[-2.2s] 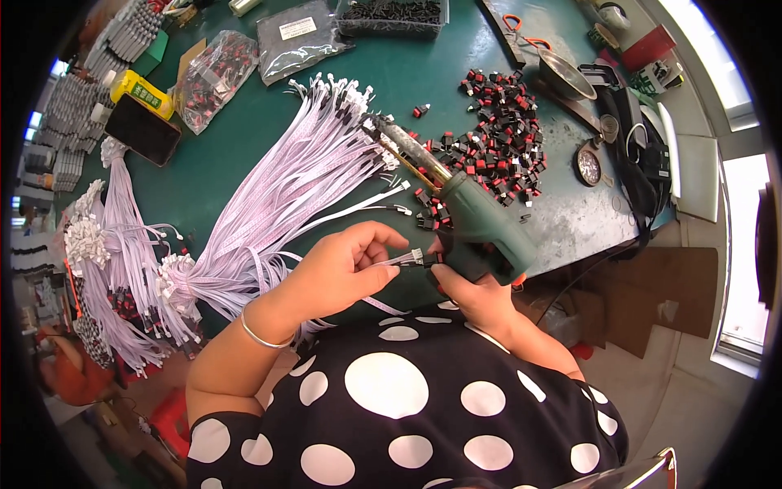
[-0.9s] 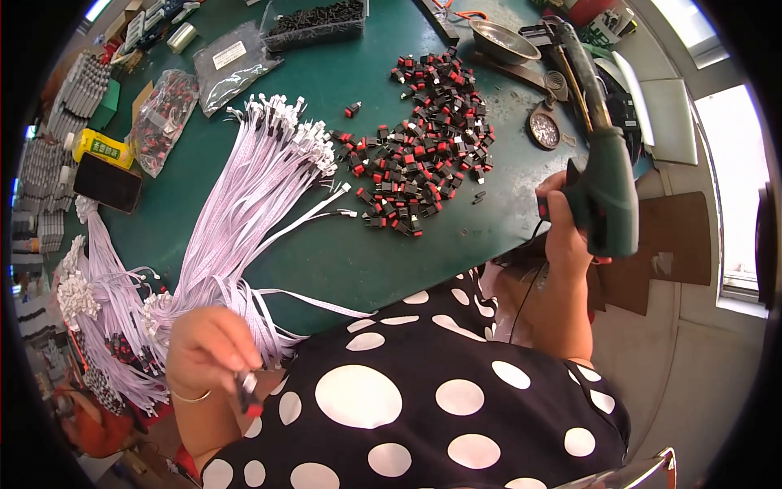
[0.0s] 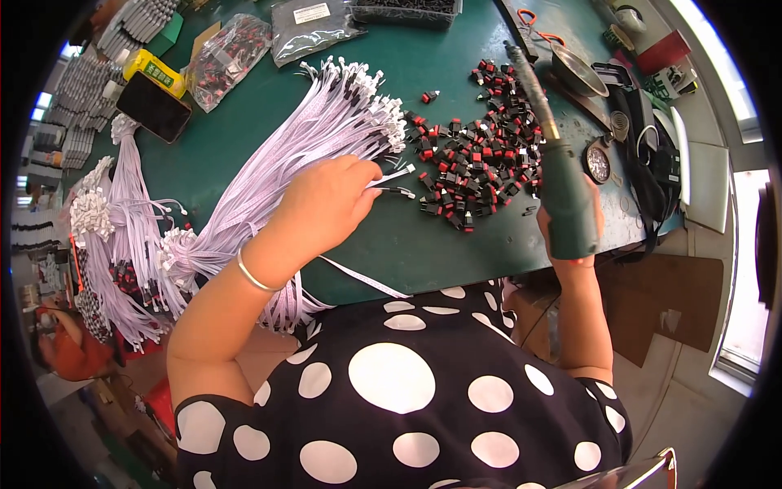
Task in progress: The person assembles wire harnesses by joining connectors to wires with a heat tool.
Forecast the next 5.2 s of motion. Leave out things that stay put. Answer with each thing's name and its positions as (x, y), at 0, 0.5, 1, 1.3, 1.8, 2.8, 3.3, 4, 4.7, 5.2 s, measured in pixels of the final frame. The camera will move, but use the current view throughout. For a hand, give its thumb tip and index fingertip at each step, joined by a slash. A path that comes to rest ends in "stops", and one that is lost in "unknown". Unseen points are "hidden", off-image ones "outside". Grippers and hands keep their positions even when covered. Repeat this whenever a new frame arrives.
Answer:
green soldering gun: (561, 171) (526, 193) (501, 210) (490, 215) (490, 217) (463, 210) (469, 188) (455, 184) (503, 305) (499, 302)
white ribbon wire with connector: (386, 178) (392, 191) (387, 246) (393, 257) (371, 253) (386, 255) (381, 252) (380, 249) (378, 224) (378, 225)
red and black switch: hidden (465, 244) (451, 243) (441, 244) (441, 245) (409, 249) (414, 242) (412, 239) (405, 215) (406, 216)
left hand: (371, 191)/(373, 177) (373, 204)/(377, 193) (369, 247)/(395, 228) (390, 249)/(402, 243) (365, 256)/(359, 246) (391, 260)/(397, 238) (388, 259)/(386, 251) (388, 255)/(385, 251) (387, 233)/(382, 237) (383, 236)/(379, 238)
right hand: (546, 200)/(559, 170) (474, 256)/(494, 201) (451, 263)/(464, 209) (440, 261)/(440, 227) (442, 255)/(443, 223) (417, 261)/(415, 226) (426, 252)/(439, 206) (426, 251)/(435, 204) (502, 314)/(480, 296) (498, 315)/(483, 296)

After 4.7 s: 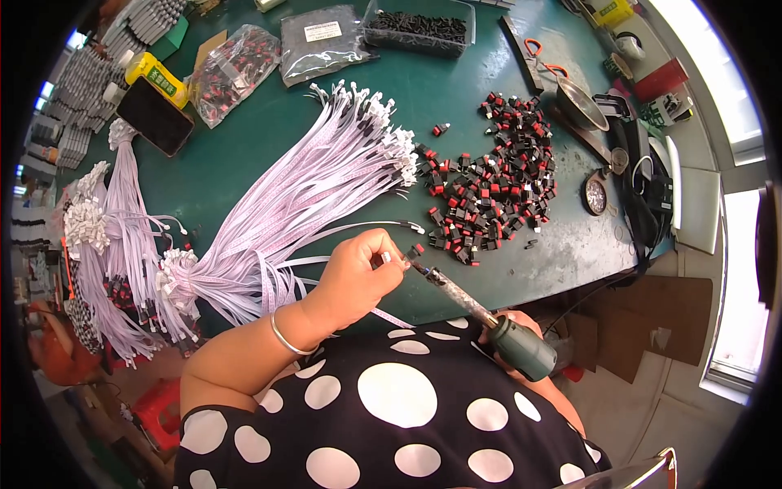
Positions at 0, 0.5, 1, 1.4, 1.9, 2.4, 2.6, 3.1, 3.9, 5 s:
green soldering gun: (503, 334) (499, 330) (522, 262) (459, 219) (471, 211) (467, 223) (460, 240) (468, 216) (463, 211) (509, 335)
white ribbon wire with connector: (387, 258) (387, 259) (383, 268) (391, 278) (386, 269) (384, 272) (386, 275) (406, 289) (402, 269) (392, 246)
red and black switch: (415, 251) (416, 251) (416, 261) (421, 272) (427, 269) (421, 273) (418, 281) (425, 273) (427, 275) (424, 248)
left hand: (397, 268)/(392, 271) (393, 269)/(389, 272) (397, 274)/(392, 277) (402, 307)/(397, 284) (393, 278)/(389, 270) (397, 281)/(392, 275) (398, 286)/(394, 275) (398, 287)/(414, 289) (404, 287)/(402, 284) (401, 257)/(396, 255)
right hand: (503, 343)/(481, 325) (498, 343)/(483, 325) (493, 309)/(477, 278) (424, 285)/(424, 262) (433, 279)/(435, 255) (425, 288)/(429, 255) (422, 294)/(425, 262) (434, 280)/(438, 254) (438, 270)/(442, 259) (494, 357)/(500, 319)

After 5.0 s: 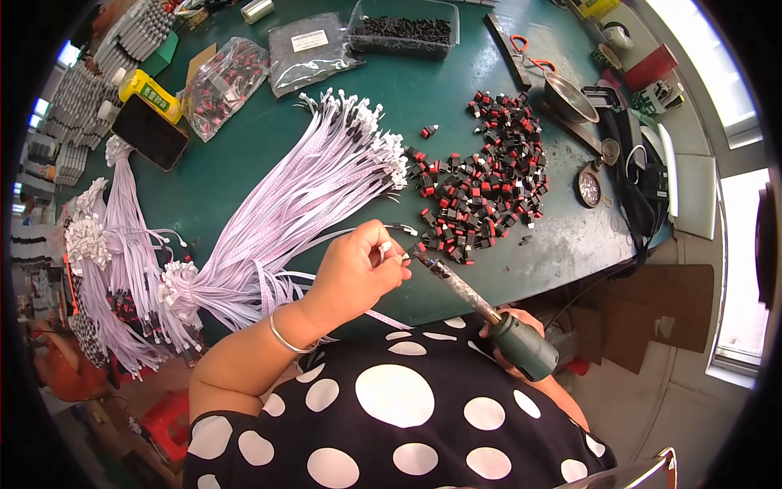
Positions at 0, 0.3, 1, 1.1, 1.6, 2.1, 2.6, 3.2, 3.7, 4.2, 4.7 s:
green soldering gun: (508, 331) (499, 327) (542, 284) (517, 239) (482, 219) (474, 224) (477, 233) (475, 238) (466, 249) (525, 303) (512, 328)
white ribbon wire with connector: (386, 249) (385, 249) (388, 253) (390, 261) (395, 273) (416, 269) (414, 276) (418, 280) (411, 290) (401, 273) (402, 263)
red and black switch: (418, 249) (416, 247) (418, 252) (421, 260) (443, 266) (441, 266) (442, 274) (441, 276) (428, 282) (416, 252) (412, 245)
left hand: (396, 259)/(391, 258) (392, 258)/(388, 258) (395, 263)/(391, 261) (396, 270)/(392, 268) (395, 283)/(399, 249) (408, 279)/(410, 269) (415, 281)/(412, 272) (411, 290)/(408, 281) (411, 292)/(415, 288) (402, 267)/(407, 269) (399, 263)/(405, 262)
right hand: (495, 354)/(498, 316) (503, 340)/(484, 315) (514, 315)/(496, 291) (475, 291)/(475, 259) (445, 274)/(451, 250) (443, 275)/(451, 252) (439, 285)/(443, 262) (442, 286)/(446, 262) (432, 292)/(428, 262) (498, 321)/(497, 295) (498, 344)/(489, 326)

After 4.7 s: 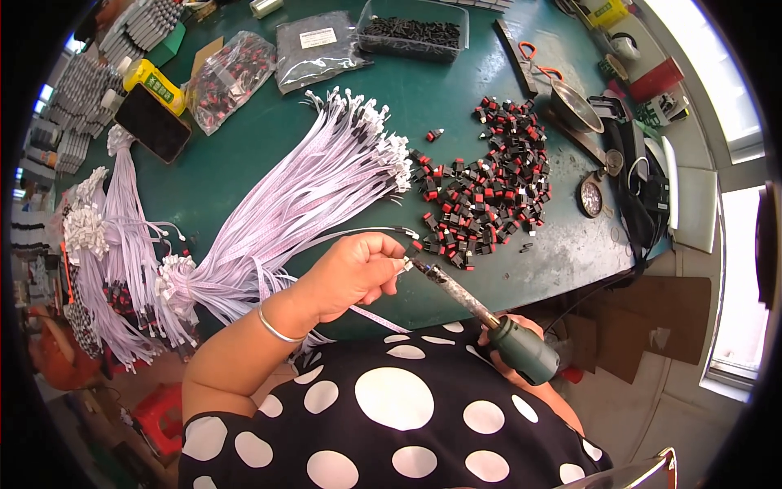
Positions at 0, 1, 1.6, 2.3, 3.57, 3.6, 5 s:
green soldering gun: (510, 335) (533, 297) (478, 243) (474, 244) (532, 177) (556, 177) (485, 244)
white ribbon wire with connector: (402, 267) (411, 275) (405, 283) (420, 285) hidden hidden hidden
red and black switch: (413, 248) (424, 260) (445, 284) (442, 287) hidden hidden hidden
white ribbon wire with connector: (382, 229) (382, 229) (382, 229) (382, 229) (382, 229) (382, 229) (386, 286)
left hand: (399, 265)/(405, 266) (411, 275)/(412, 274) (403, 291)/(403, 282) (421, 294)/(423, 284) (358, 259)/(365, 237) (366, 241)/(373, 221) (393, 299)/(392, 291)
right hand: (494, 351)/(486, 333) (502, 324)/(495, 291) (443, 295)/(446, 274) (441, 296)/(447, 278) (538, 214)/(549, 183) (545, 212)/(560, 182) (437, 306)/(449, 249)

